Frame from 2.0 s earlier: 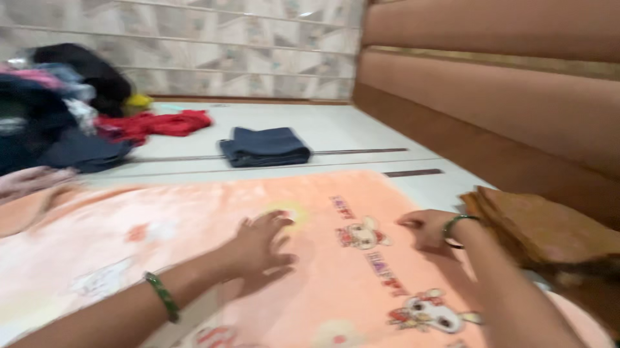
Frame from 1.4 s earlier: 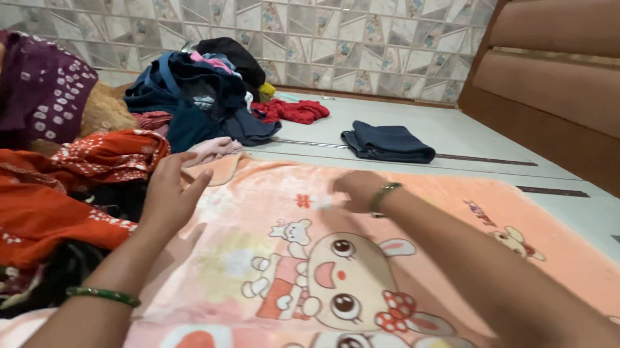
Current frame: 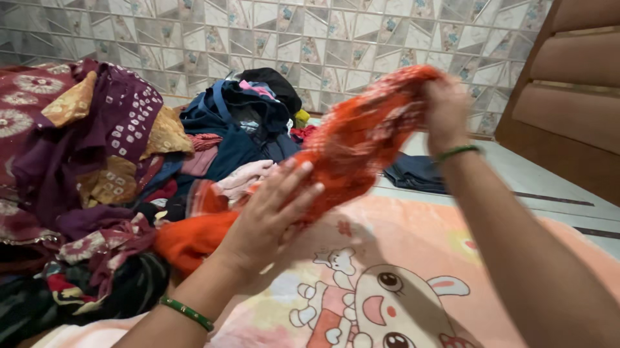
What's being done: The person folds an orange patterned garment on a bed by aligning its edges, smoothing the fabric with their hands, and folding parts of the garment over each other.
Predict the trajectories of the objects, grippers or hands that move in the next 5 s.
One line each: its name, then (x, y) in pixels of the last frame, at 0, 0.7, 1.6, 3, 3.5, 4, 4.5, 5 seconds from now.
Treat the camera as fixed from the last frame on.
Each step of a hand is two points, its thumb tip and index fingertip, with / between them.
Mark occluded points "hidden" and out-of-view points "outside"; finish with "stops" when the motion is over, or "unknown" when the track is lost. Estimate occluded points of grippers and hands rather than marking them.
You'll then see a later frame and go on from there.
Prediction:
orange garment with white print: (334, 159) (438, 263) (443, 262) (431, 262) (432, 254) (451, 252) (444, 261) (429, 252)
left hand: (292, 223)/(310, 183) (286, 253)/(278, 227) (399, 252)/(397, 225) outside (453, 329)/(459, 332) (385, 270)/(402, 256) (387, 274)/(406, 258) (334, 253)/(340, 240)
right hand: (428, 88)/(423, 80) (437, 257)/(437, 229) (479, 262)/(463, 240) (480, 265)/(464, 241) (477, 263)/(461, 238) (444, 274)/(426, 255) outside/(336, 347) outside/(249, 339)

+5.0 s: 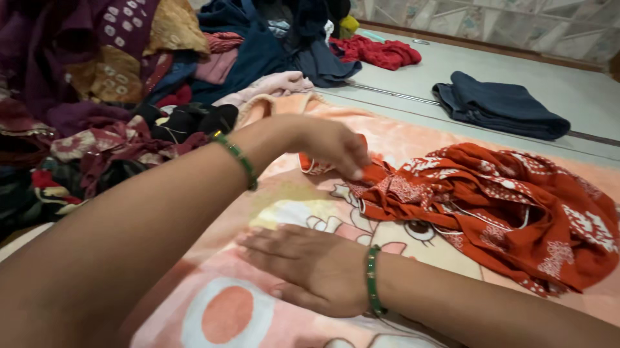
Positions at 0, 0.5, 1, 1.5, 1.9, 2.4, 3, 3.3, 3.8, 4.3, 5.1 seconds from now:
orange garment with white print: (480, 208) (480, 208) (480, 208) (480, 208) (480, 208) (480, 208) (480, 208) (480, 208) (480, 208) (480, 208) (477, 179)
left hand: (356, 179)/(368, 167) (324, 192)/(334, 168) (325, 191)/(334, 167) (326, 185)/(333, 163) (328, 179)/(333, 161) (332, 174)/(341, 133) (271, 143)/(263, 120) (269, 136)/(258, 118) (304, 135)/(309, 118) (303, 132)/(311, 120) (403, 163)/(408, 148)
right hand: (279, 293)/(244, 253) (300, 279)/(272, 250) (296, 258)/(292, 254) (305, 218)/(314, 213) (377, 140)/(381, 129) (496, 127)/(504, 124) (544, 198)/(555, 180) (525, 213)/(539, 180) (605, 221)/(607, 202) (592, 210)/(609, 192) (556, 221)/(555, 198)

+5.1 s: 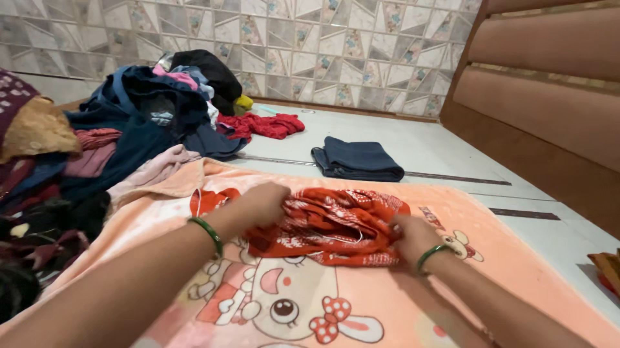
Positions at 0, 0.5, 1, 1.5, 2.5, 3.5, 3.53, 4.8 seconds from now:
orange garment with white print: (325, 226) (309, 242) (302, 235) (307, 237) (330, 261) (277, 226) (277, 226) (304, 253)
left hand: (280, 220)/(284, 207) (209, 219)/(210, 215) (220, 277)/(231, 246) (210, 203)/(223, 196) (172, 180)/(192, 178) (131, 207)/(141, 211) (128, 211)/(129, 213) (220, 302)/(229, 288)
right hand: (392, 244)/(390, 227) (430, 242)/(428, 228) (376, 276)/(357, 256) (400, 231)/(387, 216) (456, 178)/(443, 160) (326, 110)/(329, 82) (314, 119)/(314, 88) (506, 224)/(503, 203)

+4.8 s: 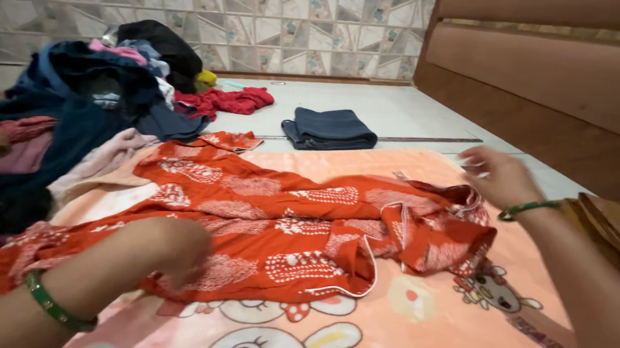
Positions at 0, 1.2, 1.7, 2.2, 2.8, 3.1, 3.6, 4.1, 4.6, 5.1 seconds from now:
orange garment with white print: (271, 227) (271, 205) (283, 202) (288, 200) (282, 199) (284, 199) (292, 196) (293, 194) (292, 197) (306, 198)
left hand: (185, 286)/(194, 270) (185, 211)/(188, 205) (300, 220)/(306, 213) (460, 223)/(448, 196) (435, 191)/(437, 192) (431, 191)/(429, 190) (437, 187)/(437, 187) (442, 191)/(441, 188) (451, 197)/(445, 190) (448, 205)/(451, 197)
right hand: (469, 179)/(467, 159) (469, 223)/(462, 217) (468, 259)/(465, 241) (469, 212)/(464, 203) (448, 200)/(444, 195) (445, 197)/(447, 188) (451, 191)/(452, 184) (451, 191)/(454, 181) (460, 182)/(452, 178) (508, 165)/(500, 162)

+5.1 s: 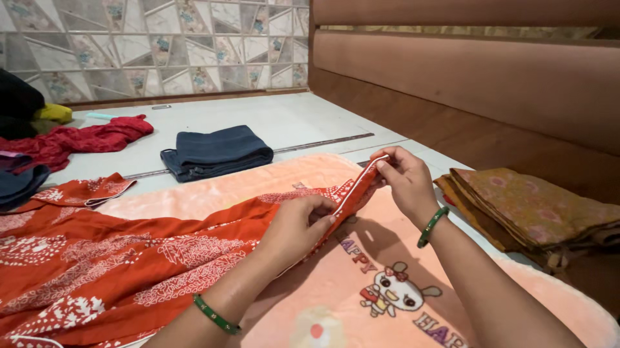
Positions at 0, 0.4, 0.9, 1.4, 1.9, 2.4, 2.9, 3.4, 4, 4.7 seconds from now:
orange garment with white print: (155, 259) (166, 262) (144, 268) (121, 282) (69, 299) (93, 339) (40, 84) (150, 282) outside outside
left hand: (332, 218)/(334, 209) (339, 231)/(326, 212) (292, 243)/(294, 236) outside outside outside outside outside outside outside
right hand: (380, 162)/(373, 160) (384, 162)/(377, 159) (423, 145)/(417, 143) (416, 167)/(415, 163) (325, 234)/(329, 206) (381, 206)/(383, 206) (376, 95)/(388, 75) (427, 238)/(436, 220) (367, 262)/(371, 241) outside

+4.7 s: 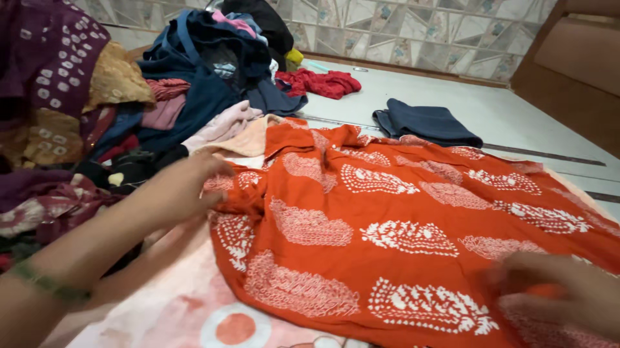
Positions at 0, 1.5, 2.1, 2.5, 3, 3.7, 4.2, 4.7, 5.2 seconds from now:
orange garment with white print: (397, 222) (397, 222) (369, 228) (348, 229) (337, 235) (311, 202) (337, 182) (365, 178) (365, 178)
left hand: (226, 203)/(231, 181) (157, 210)/(155, 199) (204, 241)/(173, 239) (59, 229)/(69, 220) (23, 175)/(21, 156) (164, 219)/(146, 203) (144, 210)/(140, 197) (262, 151)/(270, 146) (248, 121)/(249, 101)
right hand: (454, 313)/(443, 287) (333, 322)/(316, 303) (338, 333)/(310, 307) (348, 333)/(324, 323) (334, 338)/(324, 346) (279, 292)/(242, 267) (274, 281)/(248, 270) (315, 185)/(315, 174) (321, 178)/(323, 164)

